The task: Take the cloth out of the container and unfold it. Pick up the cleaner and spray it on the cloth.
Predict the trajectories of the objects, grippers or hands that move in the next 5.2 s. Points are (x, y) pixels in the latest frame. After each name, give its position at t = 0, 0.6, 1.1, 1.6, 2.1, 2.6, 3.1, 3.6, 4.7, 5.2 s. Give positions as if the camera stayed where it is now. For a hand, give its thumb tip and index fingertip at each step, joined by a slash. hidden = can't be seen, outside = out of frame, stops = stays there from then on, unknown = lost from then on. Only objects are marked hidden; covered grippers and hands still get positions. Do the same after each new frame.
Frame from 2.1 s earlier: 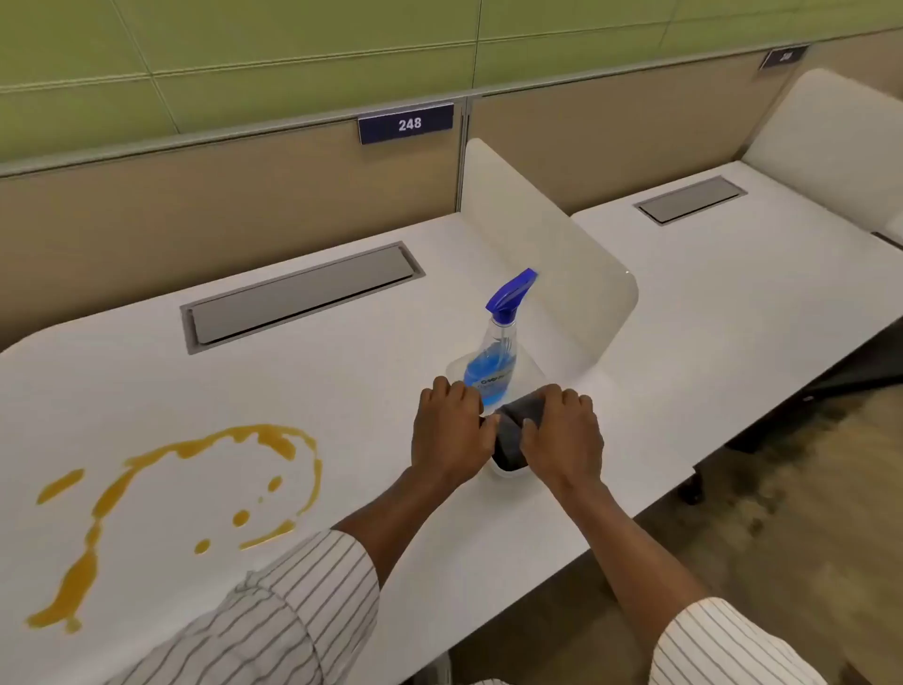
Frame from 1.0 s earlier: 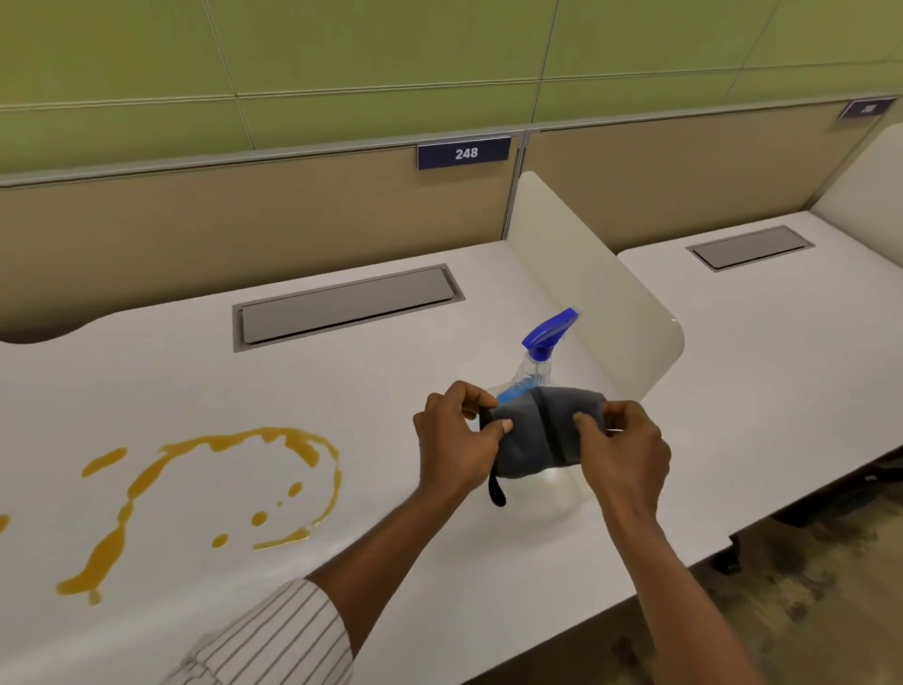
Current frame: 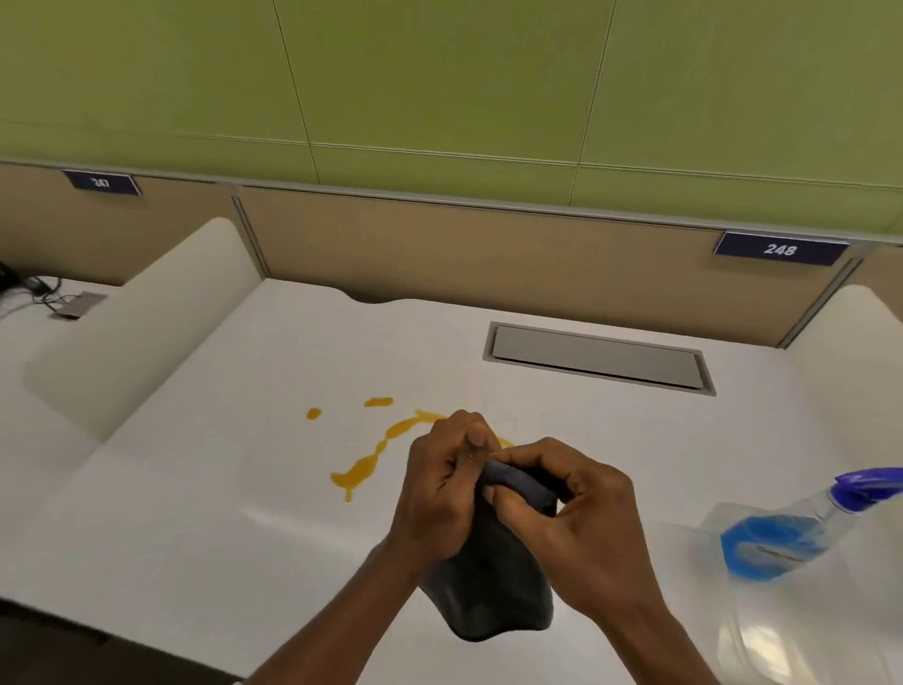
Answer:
dark gray and green cloth: (490, 565) (445, 479) (457, 497) (467, 512) (464, 504) (404, 480) (350, 477) (346, 482) (387, 530) (409, 572)
spray bottle of blue cleaner: (799, 531) (799, 531) (799, 531) (799, 531) (808, 521) (705, 498) (510, 558) (519, 552) (580, 539) (670, 486)
left hand: (473, 415)/(494, 460) (419, 348)/(465, 415) unknown
right hand: (495, 486)/(492, 464) (408, 598)/(402, 563) (775, 542)/(813, 548) (794, 478)/(887, 487) (828, 465)/(870, 453) (689, 418)/(679, 407) (404, 517)/(430, 514) (449, 489)/(449, 493) (565, 486)/(561, 473) (674, 441)/(676, 423)

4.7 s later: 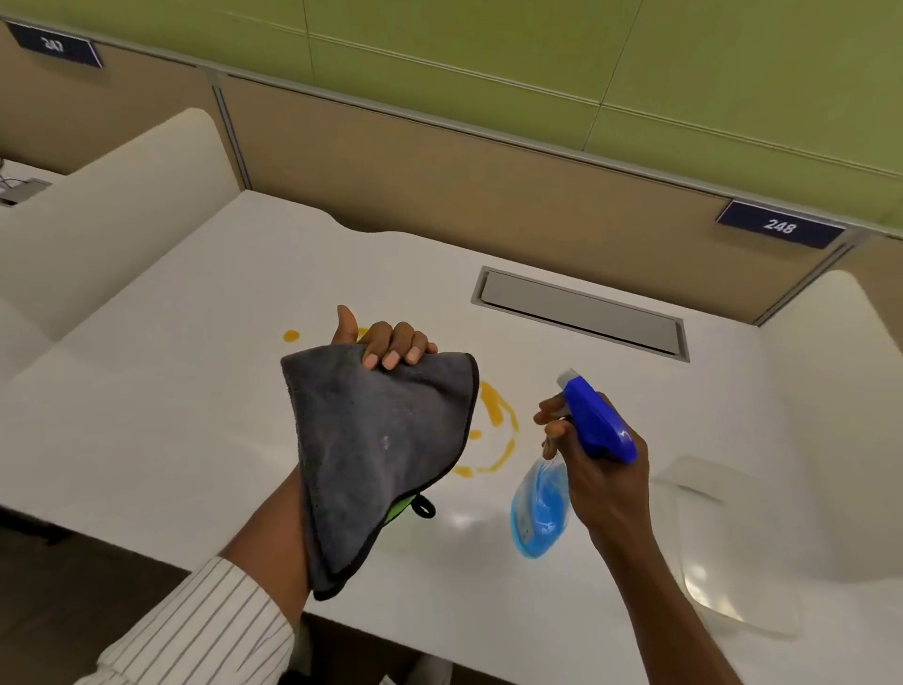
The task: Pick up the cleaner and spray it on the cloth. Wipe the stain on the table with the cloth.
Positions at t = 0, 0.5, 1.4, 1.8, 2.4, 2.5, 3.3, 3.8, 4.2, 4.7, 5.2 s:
dark gray and green cloth: (374, 445) (393, 486) (383, 492) (380, 502) (339, 504) (346, 490) (414, 499) (455, 451) (346, 445) (367, 454) (337, 413)
spray bottle of blue cleaner: (560, 473) (645, 436) (634, 435) stops
left hand: (377, 300)/(402, 359) (409, 340)/(428, 402) (397, 356)/(411, 418) (386, 369)/(399, 436) (331, 404)/(339, 431) (310, 387)/(329, 422) (248, 451)/(223, 422) stops
right hand: (556, 420)/(555, 407) (659, 394)/(665, 377) (634, 424)/(666, 420) (498, 470)/(501, 452) (383, 475)/(378, 469) (397, 475)/(388, 471) (369, 541)/(378, 479) (415, 484)/(424, 435) (307, 495)/(307, 437) (327, 505)/(329, 448) (314, 467)/(297, 415)

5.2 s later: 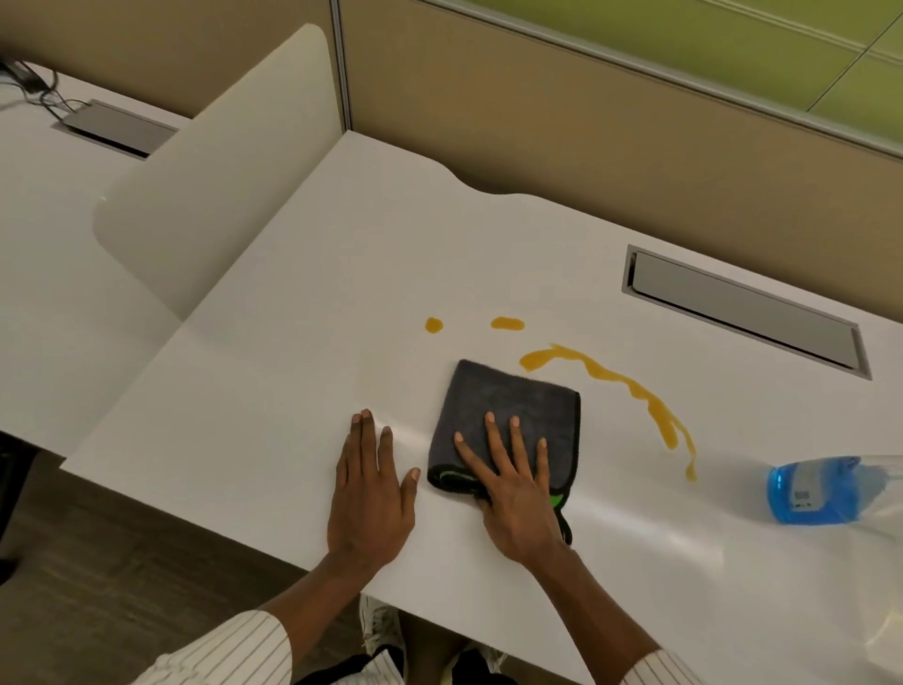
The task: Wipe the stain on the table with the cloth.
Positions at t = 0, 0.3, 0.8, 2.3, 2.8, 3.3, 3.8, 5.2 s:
dark gray and green cloth: (506, 431) (499, 470) (476, 387) (488, 377) (520, 343) (526, 387) (556, 395) (633, 426)
left hand: (412, 469)/(380, 428) (390, 469)/(373, 432) (360, 425)/(323, 393) (360, 425)/(323, 392) (358, 425)/(322, 395) (434, 488)/(403, 445) stops
right hand: (480, 487)/(467, 432) (465, 536)/(452, 479) (446, 439)/(438, 388) (451, 416)/(453, 365) (487, 377)/(489, 333) (494, 429)/(492, 380) (516, 440)/(520, 390) (579, 446)/(599, 405)

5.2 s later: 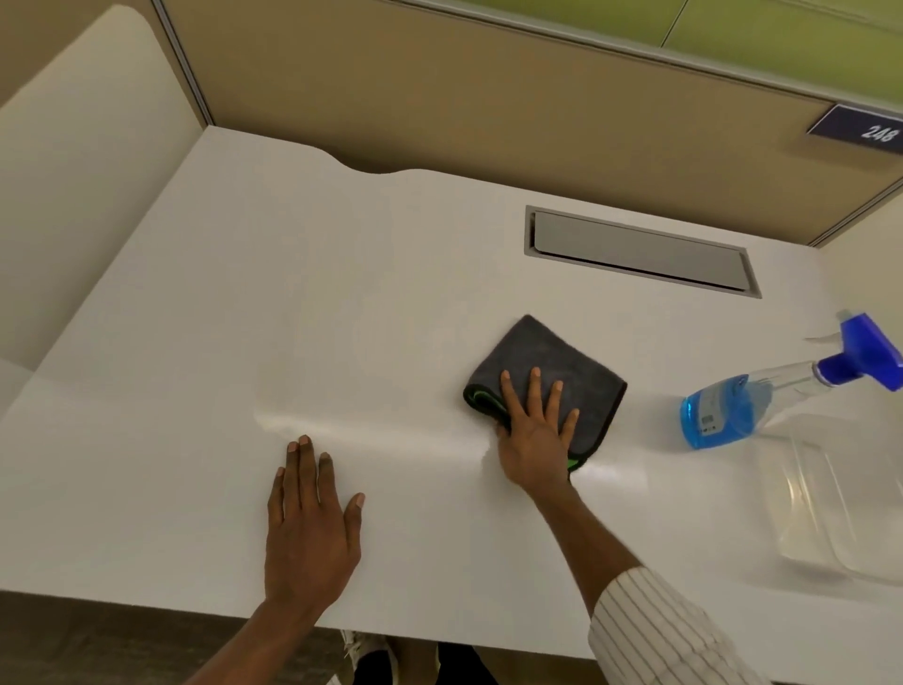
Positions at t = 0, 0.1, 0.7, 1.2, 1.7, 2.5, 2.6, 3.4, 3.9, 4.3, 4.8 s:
dark gray and green cloth: (546, 387) (533, 408) (568, 404) (595, 393) (596, 425) (594, 411) (579, 422) (562, 463) (587, 440) (583, 488) (605, 453)
left hand: (353, 494)/(316, 460) (353, 494)/(316, 460) (404, 526)/(371, 483) (407, 527)/(377, 483) (468, 543)/(443, 489) stops
right hand: (499, 417)/(511, 373) (484, 444)/(497, 396) (516, 436)/(533, 389) (553, 423)/(561, 380) (550, 457)/(560, 410) (544, 445)/(553, 399) (536, 468)/(542, 418) (530, 522)/(528, 467) (552, 487)/(553, 432) (526, 526)/(548, 472) (550, 481)/(569, 434)

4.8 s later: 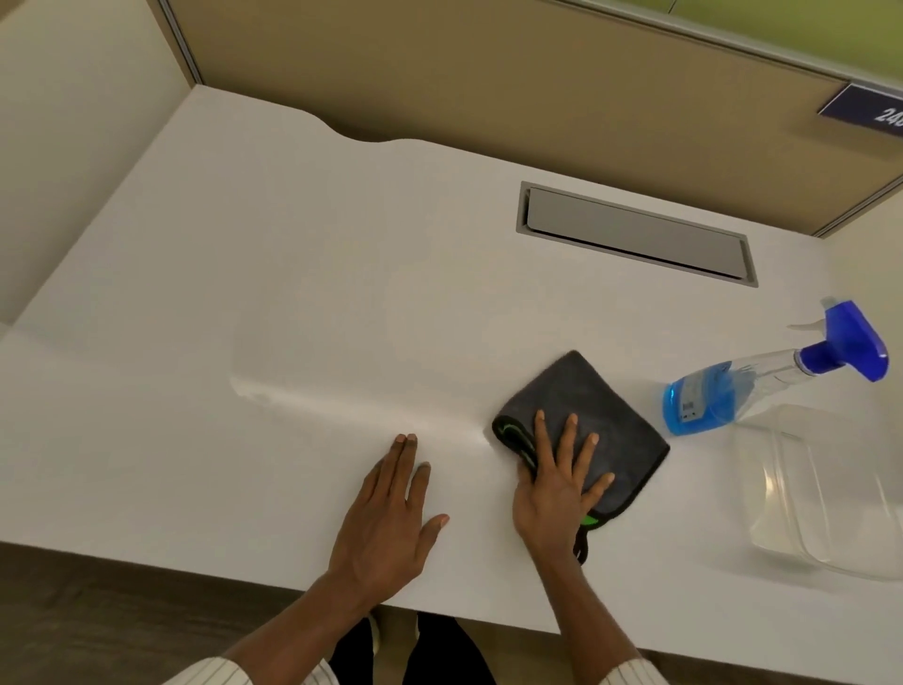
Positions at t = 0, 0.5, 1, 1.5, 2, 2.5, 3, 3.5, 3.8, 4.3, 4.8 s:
dark gray and green cloth: (581, 435) (525, 380) (486, 393) (577, 414) (513, 374) (445, 387) (411, 396) (350, 332) (363, 389) (307, 400) (395, 422)
left hand: (441, 513)/(417, 464) (413, 472)/(381, 426) (414, 472)/(383, 424) (411, 471)/(380, 425) (411, 474)/(380, 427) (371, 483)/(326, 436) (355, 488)/(304, 440) (346, 495)/(298, 450) (324, 516)/(277, 474) (312, 522)/(267, 477) (318, 523)/(274, 479)
right hand: (525, 460)/(547, 415) (493, 426)/(489, 375) (454, 447)/(447, 394) (528, 452)/(545, 401) (481, 425)/(474, 373) (423, 444)/(406, 391) (393, 458)/(369, 406) (341, 388)/(312, 352) (376, 442)/(331, 414) (327, 457)/(277, 434) (411, 490)/(356, 449)

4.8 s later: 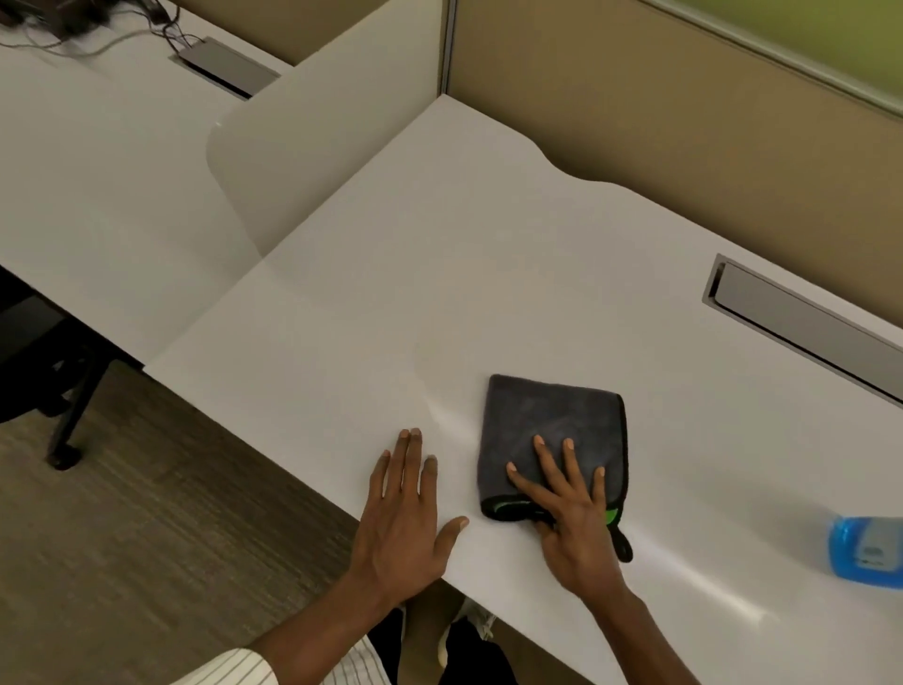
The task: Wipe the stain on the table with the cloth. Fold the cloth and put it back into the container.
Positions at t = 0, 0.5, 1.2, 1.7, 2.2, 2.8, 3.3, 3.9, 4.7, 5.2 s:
dark gray and green cloth: (553, 448) (681, 455) (643, 558) (696, 571) (831, 594) (819, 581) (812, 593) outside outside outside
left hand: (461, 513)/(428, 456) (477, 514)/(459, 464) (487, 525)/(478, 480) (610, 471)/(625, 506) (754, 562)/(764, 516) (716, 512)/(752, 520) (729, 515)/(738, 528) outside outside outside
right hand: (547, 517)/(514, 459) (643, 494)/(635, 441) (610, 602)/(601, 552) (797, 579)/(759, 544) outside outside outside/(894, 618) outside outside outside

